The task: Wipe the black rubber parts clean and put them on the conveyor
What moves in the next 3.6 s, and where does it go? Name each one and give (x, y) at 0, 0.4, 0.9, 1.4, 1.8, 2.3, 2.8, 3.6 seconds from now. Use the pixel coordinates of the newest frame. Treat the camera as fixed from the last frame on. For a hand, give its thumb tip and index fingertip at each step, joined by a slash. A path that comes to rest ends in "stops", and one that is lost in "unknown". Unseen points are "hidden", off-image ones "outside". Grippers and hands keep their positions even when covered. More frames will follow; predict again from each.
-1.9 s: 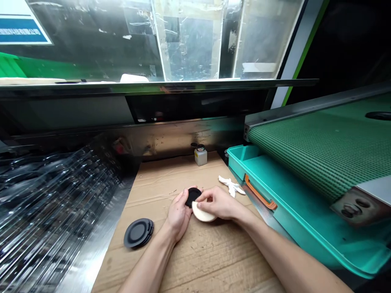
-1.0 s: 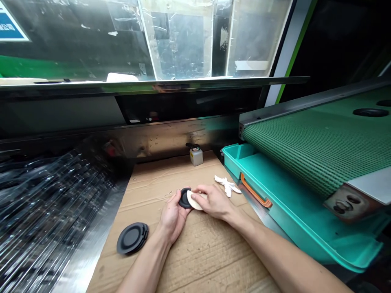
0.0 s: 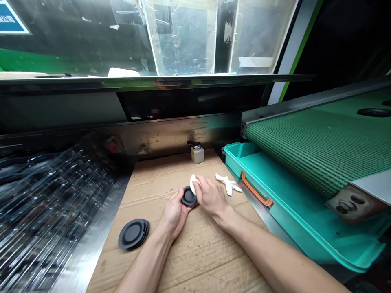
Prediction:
white round wiping pad: (194, 184) (206, 183) (192, 200) (193, 207) (192, 209) (205, 193) stops
black rubber disc: (189, 196) (186, 197) (185, 197) (188, 195) (188, 193) (183, 197) (191, 202) (194, 211)
left hand: (186, 188)/(191, 187) (181, 189)/(191, 189) (183, 189)/(189, 186) (183, 188)/(189, 186) (183, 189)/(190, 186) (174, 189)/(183, 186) (200, 204)/(186, 183) (199, 205)/(197, 208)
right hand: (193, 188)/(193, 183) (209, 178)/(208, 175) (194, 198)/(188, 193) (194, 199)/(188, 199) (192, 199)/(187, 200) (206, 186)/(204, 185) stops

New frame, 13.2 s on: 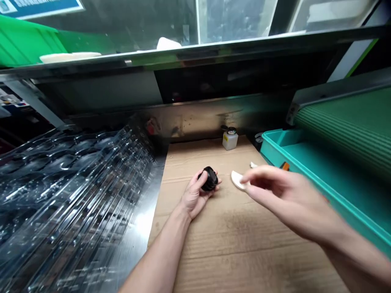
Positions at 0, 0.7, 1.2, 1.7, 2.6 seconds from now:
stack of black rubber discs: (208, 181) (201, 182) (207, 183) (206, 190) (209, 190)
left hand: (207, 173)/(210, 169) (195, 169)/(208, 167) (216, 190)/(213, 169) (213, 204)/(206, 169) (215, 202)/(212, 176)
right hand: (244, 187)/(241, 174) (234, 177)/(231, 167) (234, 178)/(230, 170) stops

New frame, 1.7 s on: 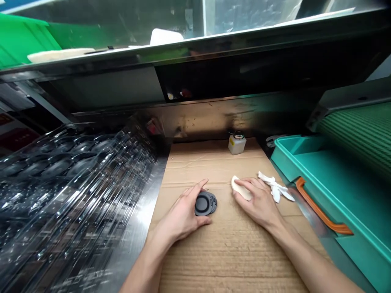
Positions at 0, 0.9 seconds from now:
left hand: (212, 220)/(207, 180) (214, 217)/(213, 188)

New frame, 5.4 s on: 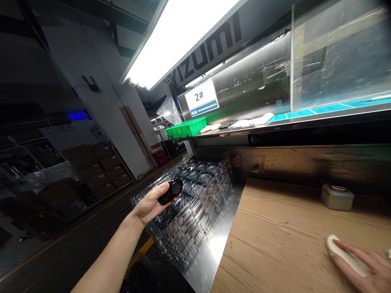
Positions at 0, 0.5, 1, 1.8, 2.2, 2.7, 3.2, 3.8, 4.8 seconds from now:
white round wiping pad: hidden hidden (349, 258) (348, 249) stops
black rubber disc: hidden hidden hidden hidden (253, 255) (241, 262) (241, 264) (266, 256) (253, 266)
stack of black rubber discs: (170, 192) (171, 192) (187, 219) (292, 282) (284, 276) stops
left hand: (170, 186)/(177, 184) (173, 191)/(175, 181) (196, 233)/(199, 204) outside/(311, 265) (274, 279)/(257, 243) (257, 277)/(244, 250) (257, 281)/(244, 246) (283, 280)/(270, 236) (238, 240)/(255, 245)

